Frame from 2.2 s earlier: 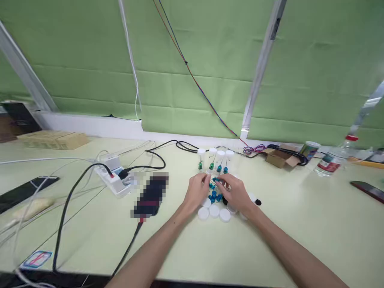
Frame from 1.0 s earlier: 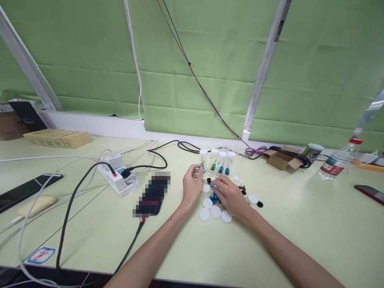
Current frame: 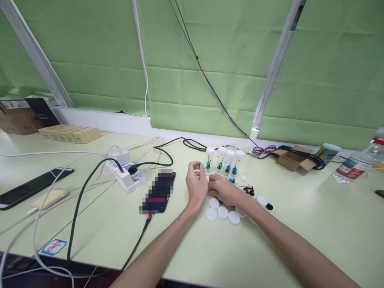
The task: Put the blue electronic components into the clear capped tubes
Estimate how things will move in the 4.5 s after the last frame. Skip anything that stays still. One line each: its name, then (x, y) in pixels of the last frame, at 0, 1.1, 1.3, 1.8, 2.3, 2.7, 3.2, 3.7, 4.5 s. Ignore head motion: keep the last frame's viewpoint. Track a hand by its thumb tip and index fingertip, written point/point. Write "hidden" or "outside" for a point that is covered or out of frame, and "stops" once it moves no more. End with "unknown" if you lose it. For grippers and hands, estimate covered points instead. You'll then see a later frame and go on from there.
blue electronic component with wire leads: (197, 168) (209, 175) (208, 173) (216, 173) (216, 173) (218, 174) stops
left hand: (203, 165)/(202, 165) (215, 173)/(215, 174) (215, 171)/(214, 171) (220, 173)/(217, 172) (221, 174)/(219, 170) (222, 176)/(220, 173) (222, 179)/(222, 175) stops
right hand: (210, 191)/(210, 195) (231, 181)/(232, 185) (234, 179)/(232, 182) (232, 187)/(230, 189) (233, 185)/(232, 189) stops

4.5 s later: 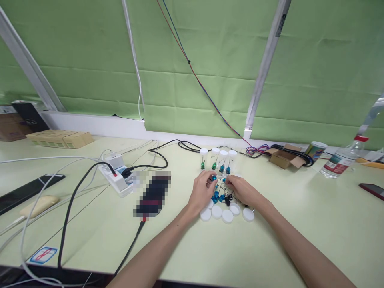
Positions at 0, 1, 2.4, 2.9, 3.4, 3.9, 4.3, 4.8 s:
right hand: (229, 184)/(228, 188) (228, 180)/(220, 180) (228, 183)/(222, 182) stops

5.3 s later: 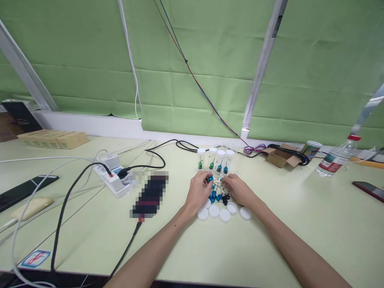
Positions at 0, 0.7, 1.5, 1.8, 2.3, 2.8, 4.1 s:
right hand: (227, 184)/(223, 186) (230, 184)/(223, 186) (230, 183)/(227, 187) (227, 184)/(225, 188) (226, 183)/(226, 188) (228, 190)/(229, 196) (231, 195)/(230, 199)

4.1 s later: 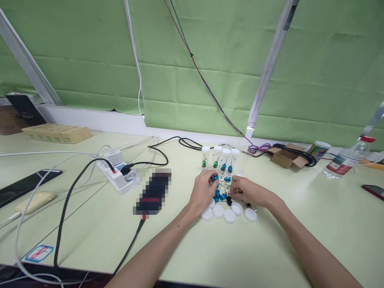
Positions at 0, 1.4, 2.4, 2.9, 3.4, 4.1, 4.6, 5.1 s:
left hand: (216, 180)/(220, 176) (217, 181)/(220, 177) (219, 184)/(223, 179) (220, 186)/(225, 181) (220, 186)/(220, 166) (219, 182)/(217, 167) (221, 180)/(214, 166) (220, 178)/(213, 166)
right hand: (235, 194)/(233, 199) (235, 178)/(234, 184) (234, 172)/(228, 173) (233, 173)/(227, 173) (232, 174)/(226, 172) (232, 178)/(228, 180) (234, 184)/(231, 188) (235, 188)/(233, 193)

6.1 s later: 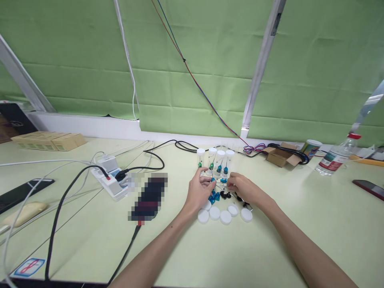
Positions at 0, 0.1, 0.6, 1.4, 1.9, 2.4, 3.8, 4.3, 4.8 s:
blue electronic component with wire leads: (213, 180) (213, 180) (214, 183) (213, 190) stops
right hand: (231, 186)/(230, 191) (231, 184)/(229, 190) (224, 179)/(221, 182) (226, 189)/(227, 195) (237, 202)/(238, 204) (236, 200)/(240, 204) (237, 199)/(240, 204) stops

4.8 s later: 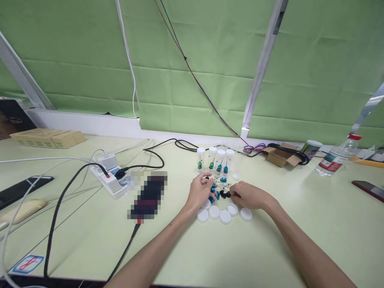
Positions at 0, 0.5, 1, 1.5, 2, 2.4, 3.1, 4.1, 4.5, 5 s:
left hand: (216, 178)/(214, 176) (221, 181)/(220, 178) (221, 182)/(221, 179) (221, 180)/(219, 179) (220, 181)/(218, 178) (219, 181)/(216, 178) stops
right hand: (236, 196)/(239, 201) (224, 184)/(229, 191) (221, 184)/(225, 191) (222, 181)/(226, 188) (229, 178)/(230, 183) (230, 182)/(227, 184) (231, 185)/(228, 187) (232, 183)/(229, 186) (237, 181)/(231, 182) (227, 175)/(224, 179)

